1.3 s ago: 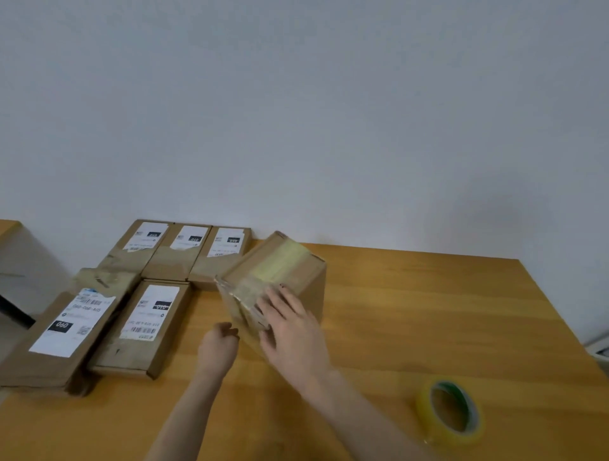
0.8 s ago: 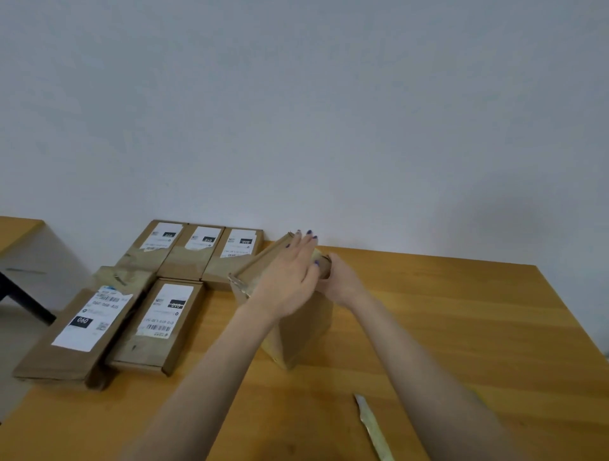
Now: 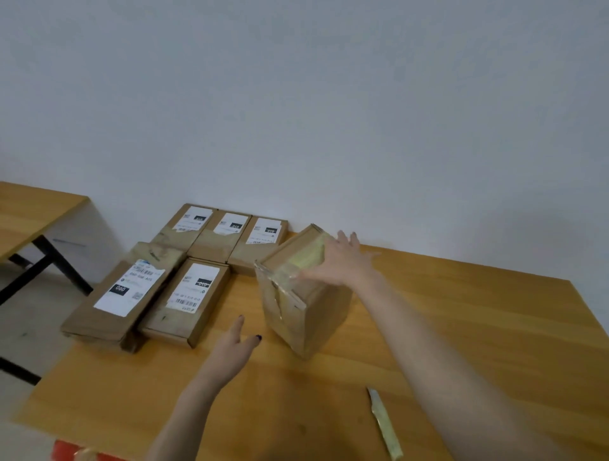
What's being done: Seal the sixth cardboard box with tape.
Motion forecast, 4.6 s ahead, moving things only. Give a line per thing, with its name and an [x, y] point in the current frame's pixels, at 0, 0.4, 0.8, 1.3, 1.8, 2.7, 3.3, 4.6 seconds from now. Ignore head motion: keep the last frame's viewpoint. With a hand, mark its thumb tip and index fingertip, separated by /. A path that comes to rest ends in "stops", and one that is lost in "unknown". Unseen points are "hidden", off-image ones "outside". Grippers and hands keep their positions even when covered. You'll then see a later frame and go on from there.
large taped cardboard box: [304, 293] [314, 293] [334, 279] [344, 240] [373, 230] [335, 241] [325, 245] [311, 255]
pale yellow utility knife: [384, 423] [384, 423] [384, 423] [384, 423] [384, 423] [384, 423] [384, 423] [380, 398]
left hand: [260, 335]/[245, 310] [273, 343]/[249, 340] [295, 325]/[285, 314] [280, 213]/[281, 208] [296, 235]/[308, 209] [289, 224]/[279, 210] [283, 235]/[280, 217] [400, 440]/[371, 411]
right hand: [291, 275]/[327, 234] [292, 294]/[332, 239] [369, 263]/[377, 266] [453, 217]/[410, 247] [528, 213]/[464, 225] [368, 227]/[375, 227] [363, 236]/[370, 241] [448, 448]/[465, 418]

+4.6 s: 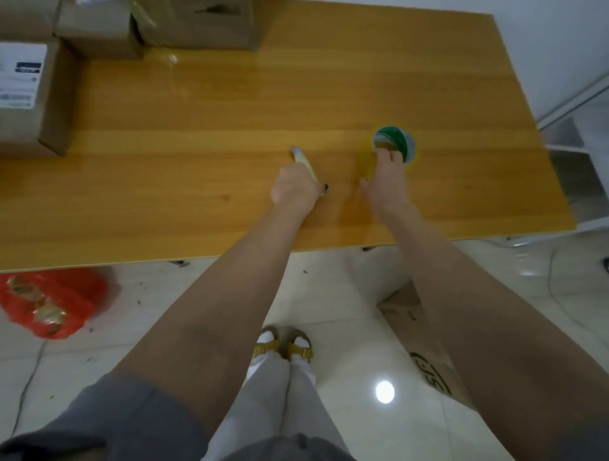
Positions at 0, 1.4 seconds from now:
yellowish packing tape roll: [390, 149] [549, 176]
pale yellow utility knife: [306, 168] [467, 187]
left hand: [323, 183]/[295, 170] [503, 197]/[489, 201]
right hand: [364, 175]/[380, 148] [532, 193]/[526, 188]

